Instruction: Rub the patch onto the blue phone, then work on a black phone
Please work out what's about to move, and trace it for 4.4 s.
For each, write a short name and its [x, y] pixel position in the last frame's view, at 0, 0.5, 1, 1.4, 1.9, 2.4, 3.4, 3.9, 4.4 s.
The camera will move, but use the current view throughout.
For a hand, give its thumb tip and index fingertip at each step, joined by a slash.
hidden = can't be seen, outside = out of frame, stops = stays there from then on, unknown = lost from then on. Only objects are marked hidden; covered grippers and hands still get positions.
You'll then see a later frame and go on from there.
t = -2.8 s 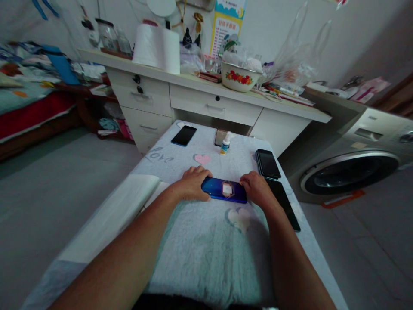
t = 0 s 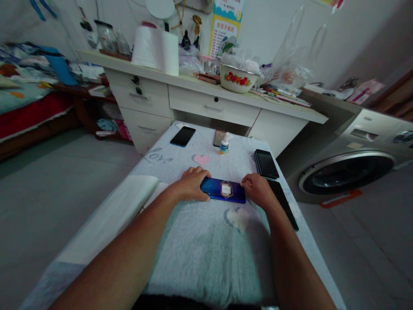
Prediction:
right hand: [244, 183]/[242, 185] [245, 185]/[244, 186] [244, 184]/[243, 185] [244, 187]/[244, 189] [242, 179]/[241, 180] [246, 189]/[245, 191] [243, 196]/[240, 198] [238, 194]/[233, 196] [238, 193]/[234, 196]

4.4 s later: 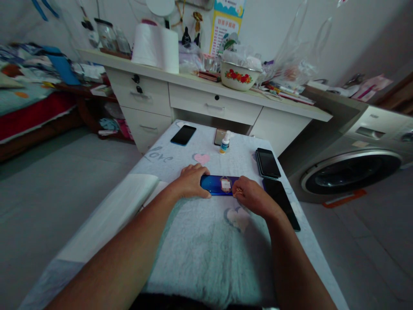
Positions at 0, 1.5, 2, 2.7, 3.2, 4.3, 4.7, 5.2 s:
right hand: [238, 192]/[235, 196] [248, 192]/[244, 196] [241, 191]/[238, 195] [239, 192]/[236, 195] [252, 192]/[247, 195] [241, 188]/[238, 190] [242, 182]/[240, 182] [239, 176]/[239, 176]

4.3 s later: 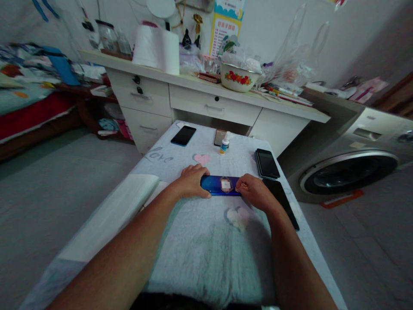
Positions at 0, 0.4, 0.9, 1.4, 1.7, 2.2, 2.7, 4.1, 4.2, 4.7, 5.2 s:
right hand: [241, 188]/[237, 190] [241, 182]/[240, 182] [239, 176]/[238, 177] [241, 183]/[238, 183] [241, 190]/[237, 190] [239, 184]/[237, 185] [237, 177]/[236, 178] [243, 192]/[240, 192] [246, 191]/[242, 192] [242, 183]/[240, 184] [239, 178]/[238, 178]

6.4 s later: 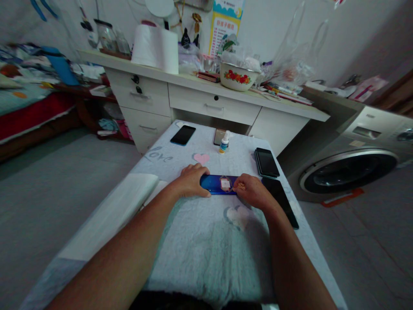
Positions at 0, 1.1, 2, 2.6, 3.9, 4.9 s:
right hand: [238, 189]/[235, 189] [235, 177]/[233, 179] [236, 184]/[234, 185] [232, 174]/[229, 177] [232, 178]/[229, 179] [231, 174]/[229, 177]

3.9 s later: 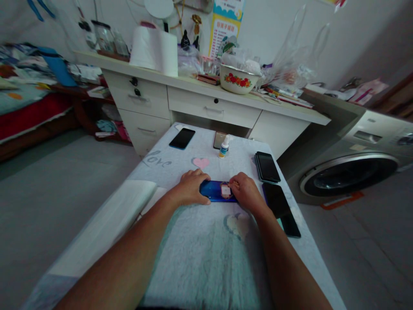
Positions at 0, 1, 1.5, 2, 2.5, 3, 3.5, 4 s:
right hand: [232, 184]/[230, 185] [231, 180]/[229, 183] [236, 181]/[234, 183] [240, 180]/[237, 184] [237, 185]/[233, 187] [245, 185]/[242, 186] [233, 187]/[231, 191] [244, 186]/[240, 188]

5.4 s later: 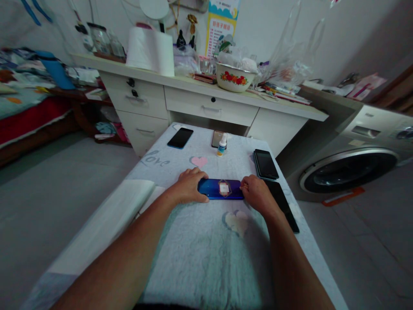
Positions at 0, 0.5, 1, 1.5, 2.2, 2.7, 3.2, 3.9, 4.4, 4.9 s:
right hand: [244, 186]/[242, 187] [243, 186]/[240, 189] [234, 186]/[232, 191] [245, 187]/[242, 191] [238, 190]/[235, 194] [239, 191]/[236, 195] [247, 190]/[244, 194] [237, 193]/[235, 197] [236, 194]/[233, 197] [244, 193]/[241, 198]

